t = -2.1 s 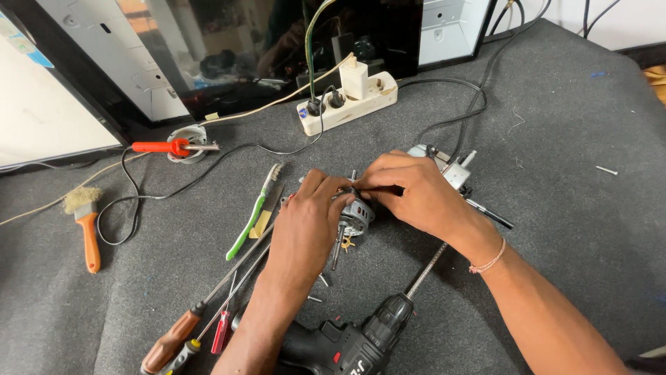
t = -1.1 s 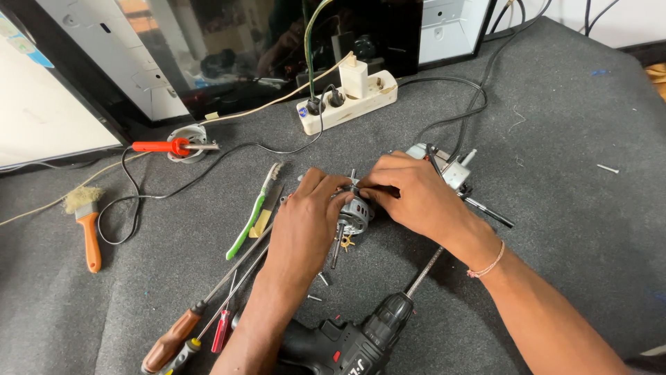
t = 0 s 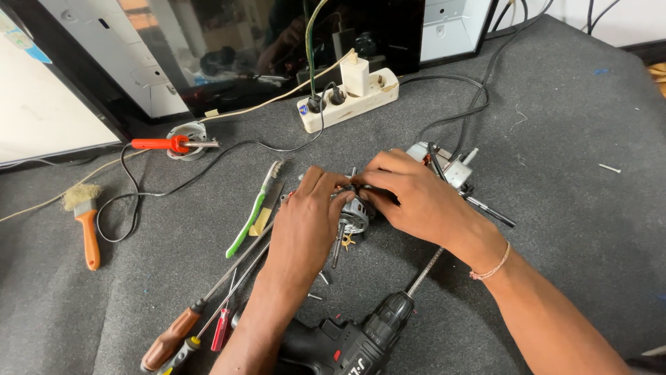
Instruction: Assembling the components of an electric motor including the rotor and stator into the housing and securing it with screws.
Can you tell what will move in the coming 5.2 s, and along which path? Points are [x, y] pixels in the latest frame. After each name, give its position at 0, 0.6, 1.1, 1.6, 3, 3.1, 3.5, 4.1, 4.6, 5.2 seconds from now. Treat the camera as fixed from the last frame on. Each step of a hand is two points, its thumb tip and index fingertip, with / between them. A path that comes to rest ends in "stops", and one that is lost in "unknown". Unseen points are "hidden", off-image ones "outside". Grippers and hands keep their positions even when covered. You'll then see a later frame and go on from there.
black cordless drill: [351, 346] [351, 346] [351, 346] [351, 346] [351, 346] [351, 346] [351, 346] [351, 346] [349, 359] [356, 371]
left hand: [351, 192]/[345, 188] [351, 193]/[343, 189] [352, 193]/[344, 189] [351, 193]/[343, 189] [351, 200]/[343, 203] [350, 198]/[342, 202] [350, 195]/[348, 205] [380, 300]/[356, 269] [316, 374]/[345, 332] [339, 359]/[349, 329]
right hand: [363, 194]/[361, 191] [365, 195]/[368, 201] [363, 191]/[360, 194] [362, 190]/[359, 190] [362, 201]/[353, 186] [362, 201]/[354, 184] [362, 202]/[353, 188] [369, 198]/[359, 184] [370, 202]/[360, 182] [376, 201]/[366, 182]

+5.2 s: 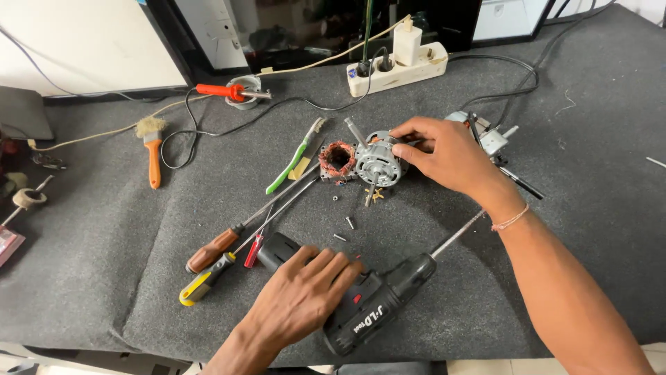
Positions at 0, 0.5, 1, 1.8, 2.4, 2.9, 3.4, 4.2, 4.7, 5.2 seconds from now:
black cordless drill: [359, 300] [255, 323] [263, 257] [294, 303] [310, 303] [322, 304] [346, 311] [335, 312] stops
left hand: [346, 284]/[359, 261] [246, 328]/[245, 319] [288, 276]/[280, 247] [294, 316]/[315, 284] unknown
right hand: [400, 154]/[394, 136] [399, 157]/[391, 143] [389, 153]/[388, 142] [391, 155]/[384, 139] [381, 173]/[383, 138] [381, 174]/[381, 139] [380, 174]/[382, 140] [387, 176]/[384, 135] stops

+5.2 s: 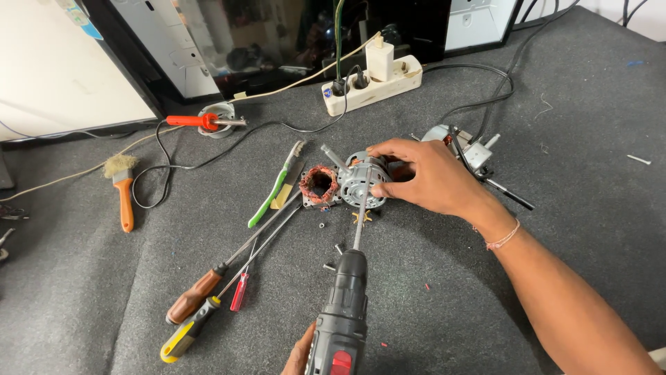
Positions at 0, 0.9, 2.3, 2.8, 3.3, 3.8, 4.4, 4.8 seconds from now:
black cordless drill: [340, 334] [345, 333] [335, 329] [341, 330] [336, 328] [336, 328] [330, 324] [332, 321]
left hand: [325, 368]/[322, 319] [330, 343]/[326, 315] [328, 353]/[316, 312] [333, 352]/[321, 312] [325, 351]/[318, 314] [325, 353]/[314, 315] [331, 356]/[317, 316] [330, 360]/[309, 315]
right hand: [380, 196]/[371, 154] [378, 195]/[370, 153] [375, 191]/[368, 155] [374, 193]/[355, 151] [372, 196]/[367, 153] [369, 193]/[367, 152] [372, 191]/[372, 154] [373, 191]/[373, 153]

